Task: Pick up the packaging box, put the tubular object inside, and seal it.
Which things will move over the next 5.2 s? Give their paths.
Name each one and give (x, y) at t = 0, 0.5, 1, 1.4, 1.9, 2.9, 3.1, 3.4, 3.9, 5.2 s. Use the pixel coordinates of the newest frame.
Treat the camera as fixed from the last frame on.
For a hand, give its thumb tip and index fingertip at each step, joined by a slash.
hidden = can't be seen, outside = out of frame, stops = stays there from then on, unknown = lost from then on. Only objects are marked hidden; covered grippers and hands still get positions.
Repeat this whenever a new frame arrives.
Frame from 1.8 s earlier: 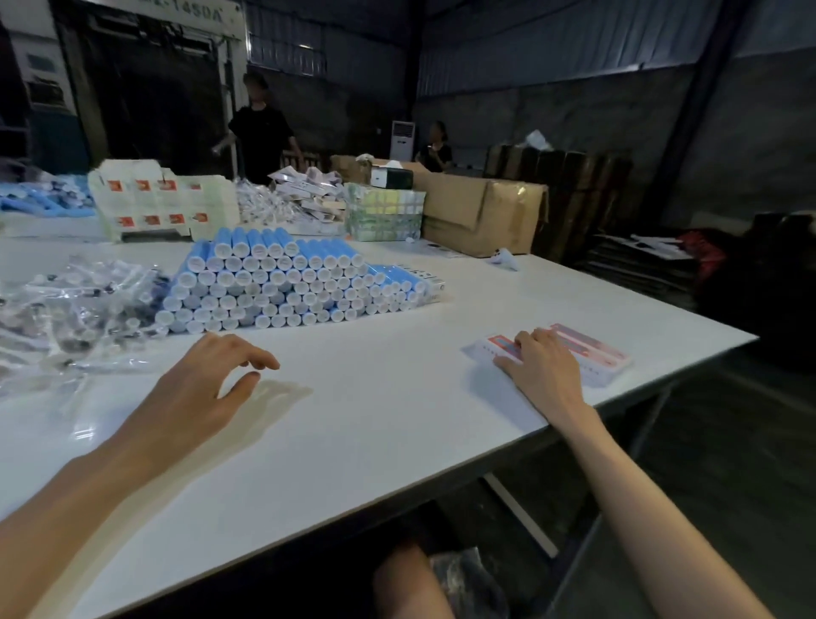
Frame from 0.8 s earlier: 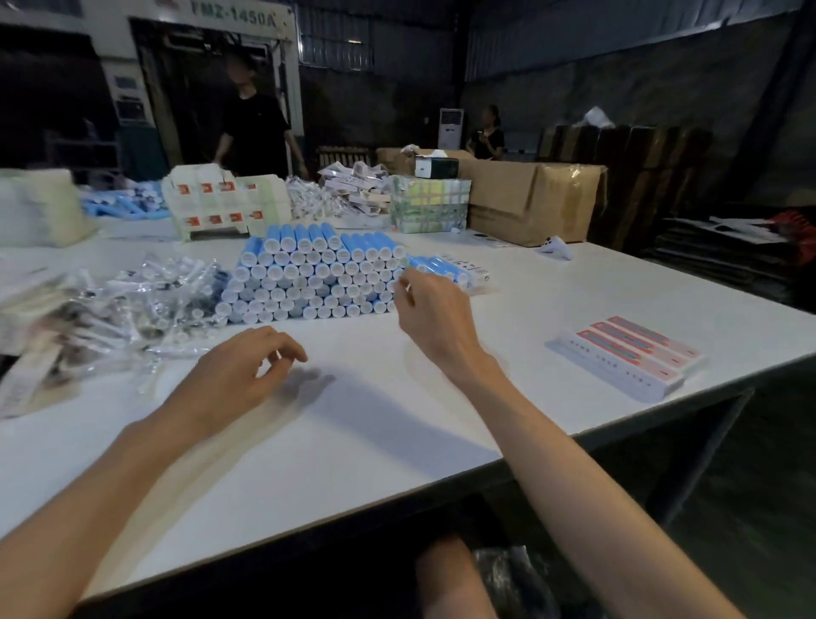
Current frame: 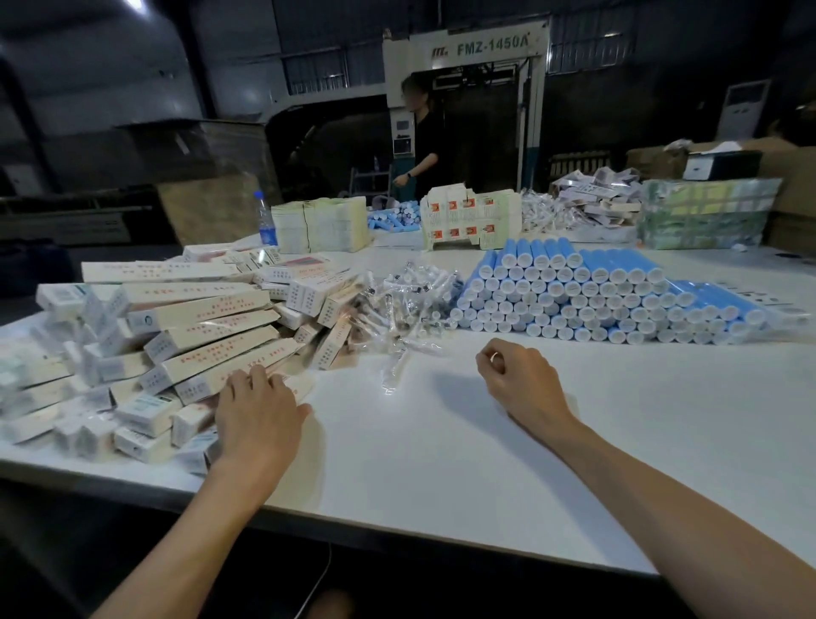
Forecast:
white printed packaging box: (249, 428) (308, 421) (409, 314) (427, 328) (427, 329) (419, 337) (390, 330) (353, 327) (354, 326) (375, 329)
blue tube: hidden hidden hidden (565, 248) (562, 198) (437, 254) hidden hidden hidden hidden
small clear-wrapped applicator: hidden hidden hidden hidden hidden hidden hidden hidden (411, 284) (386, 245)
left hand: (305, 398)/(269, 383) (345, 402)/(314, 363) (427, 279)/(412, 275) (427, 313)/(429, 298) (446, 318)/(433, 295) (441, 312)/(432, 291) (405, 300)/(401, 286) (359, 303)/(357, 289) (362, 304)/(361, 291) (398, 311)/(386, 292)
right hand: (484, 358)/(486, 369) (481, 360)/(484, 373) (574, 237)/(571, 241) (567, 247)/(582, 253) (574, 220)/(607, 180) (430, 259)/(435, 245) (444, 256)/(447, 246) (454, 301)/(448, 293) (429, 291)/(426, 284) (381, 234)/(391, 217)

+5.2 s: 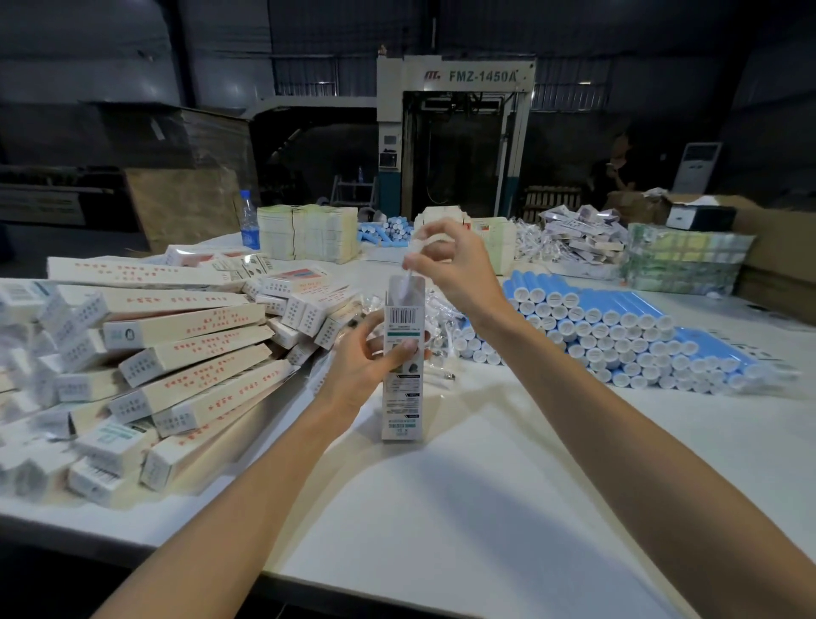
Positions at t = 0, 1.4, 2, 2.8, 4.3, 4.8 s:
white printed packaging box: (403, 366) (508, 390) (501, 387) (502, 390) (502, 397) (505, 400)
left hand: (416, 342)/(401, 319) (506, 354)/(504, 310) (498, 355)/(487, 302) (510, 358)/(468, 308) (500, 349)/(480, 315) (490, 318)/(486, 314)
right hand: (407, 258)/(418, 241) (512, 342)/(507, 320) (504, 300)/(506, 296) (499, 309)/(499, 311) (504, 331)/(500, 320) (503, 326)/(498, 315)

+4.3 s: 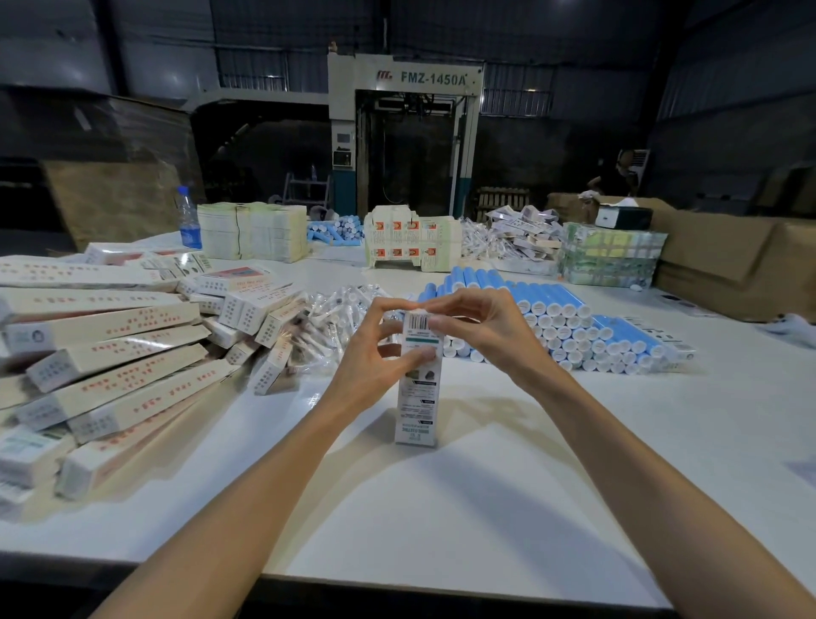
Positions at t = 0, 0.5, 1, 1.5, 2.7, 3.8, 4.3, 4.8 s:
white printed packaging box: (420, 378) (421, 380) (419, 382) (420, 388) outside outside hidden hidden
left hand: (430, 338)/(412, 306) (420, 309)/(417, 306) (417, 315)/(415, 308) (408, 314)/(406, 310) (511, 427)/(528, 435) (470, 393)/(484, 397) (281, 364)/(268, 353) (293, 291)/(267, 294)
right hand: (434, 321)/(431, 311) (432, 316)/(429, 306) (430, 314)/(427, 308) (429, 319)/(421, 304) outside (518, 346)/(514, 354) (389, 366)/(390, 386) (387, 370)/(388, 389)

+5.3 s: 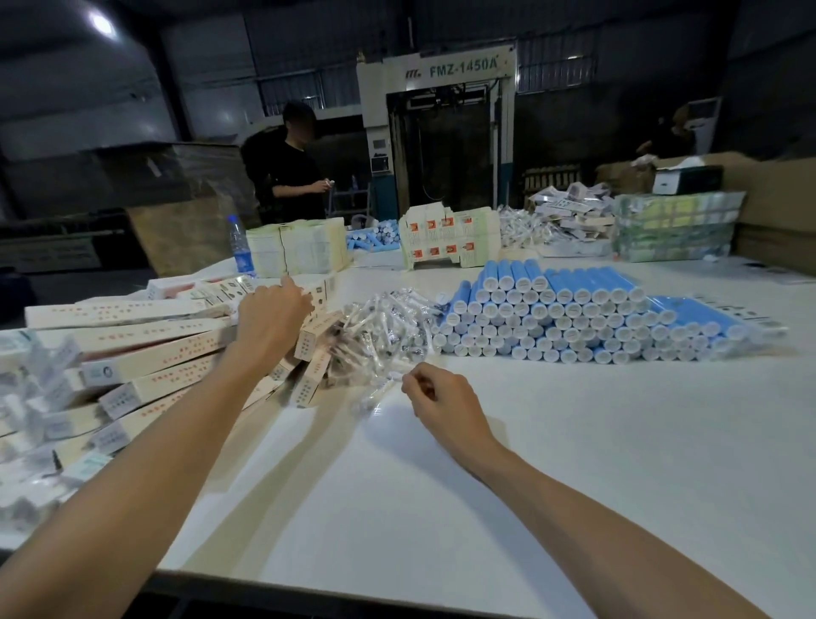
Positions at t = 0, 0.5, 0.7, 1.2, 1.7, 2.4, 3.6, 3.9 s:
white printed packaging box: (293, 306) (371, 301) (410, 318) (432, 349) (438, 357) (449, 371) (383, 350) (408, 357)
blue tube: hidden hidden hidden (532, 270) (547, 232) (469, 267) hidden hidden
small clear-wrapped applicator: hidden hidden hidden hidden hidden hidden (430, 333) (465, 298)
left hand: (303, 292)/(288, 302) (364, 290)/(377, 304) (410, 304)/(423, 312) (437, 339)/(437, 333) (443, 351)/(439, 334) (459, 363)/(454, 345) (388, 340)/(378, 329) (414, 350)/(403, 336)
right hand: (407, 376)/(413, 398) (431, 355)/(430, 377) (502, 309)/(495, 326) (527, 260)/(543, 275) (549, 250)/(565, 224) (461, 256)/(481, 224) (437, 344)/(436, 333) (487, 289)/(478, 283)

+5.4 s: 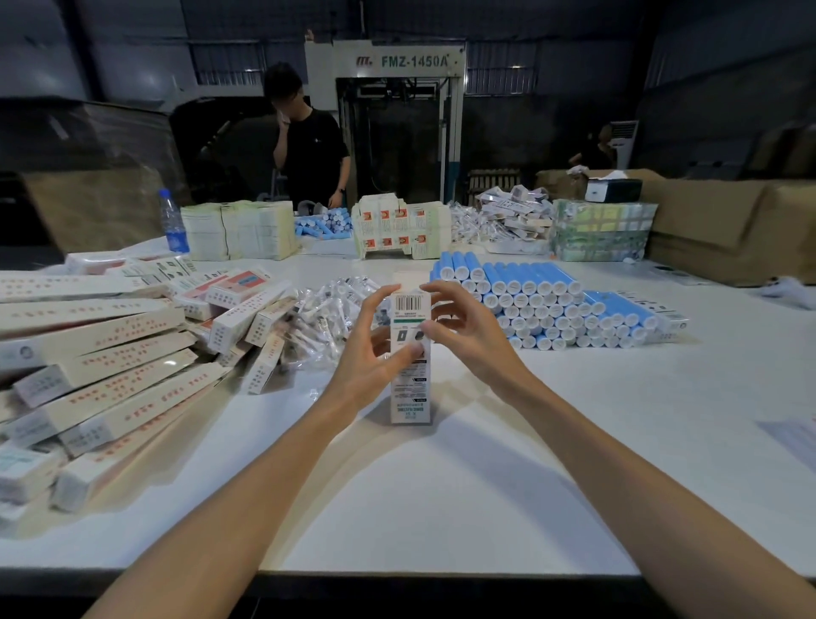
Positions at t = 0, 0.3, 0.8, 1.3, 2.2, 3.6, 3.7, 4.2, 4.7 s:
white printed packaging box: (411, 357) (409, 359) (409, 357) (408, 358) (409, 359) (422, 355) (435, 357) (781, 468) outside
left hand: (423, 341)/(399, 287) (425, 346)/(398, 294) (421, 348)/(399, 297) (422, 346)/(393, 291) (424, 348)/(397, 291) (381, 308)/(379, 303) (396, 316)/(391, 309) (445, 397)/(464, 397) (441, 411)/(461, 426)
right hand: (427, 325)/(425, 293) (420, 319)/(418, 298) (416, 276)/(412, 276) (414, 290)/(409, 287) (425, 300)/(413, 288) (419, 334)/(403, 323) (431, 339)/(418, 333) (719, 443)/(742, 420) (810, 471)/outside

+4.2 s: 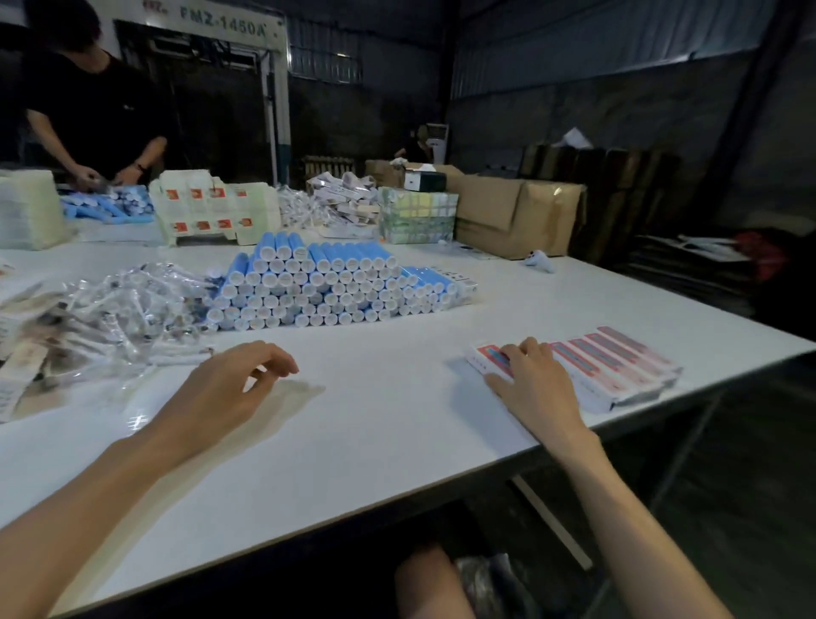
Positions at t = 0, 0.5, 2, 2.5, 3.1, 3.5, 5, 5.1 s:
white printed packaging box: (523, 378) (567, 373) hidden hidden (508, 367) hidden hidden hidden
white printed packaging box: hidden hidden outside (72, 282) (202, 325) (196, 331) (117, 330) (109, 332)
left hand: (272, 377)/(291, 372) (269, 391)/(289, 401) (21, 310)/outside (68, 251)/(94, 262) (208, 317)/(199, 311) (205, 322)/(195, 314) (115, 315)/(108, 303) (106, 316)/(98, 303)
right hand: (492, 370)/(505, 351) (542, 378)/(557, 361) (228, 326)/(235, 352) (222, 327)/(230, 356) (296, 237)/(295, 243) (301, 240)/(307, 243) (217, 283)/(202, 283) (203, 322)/(195, 326)

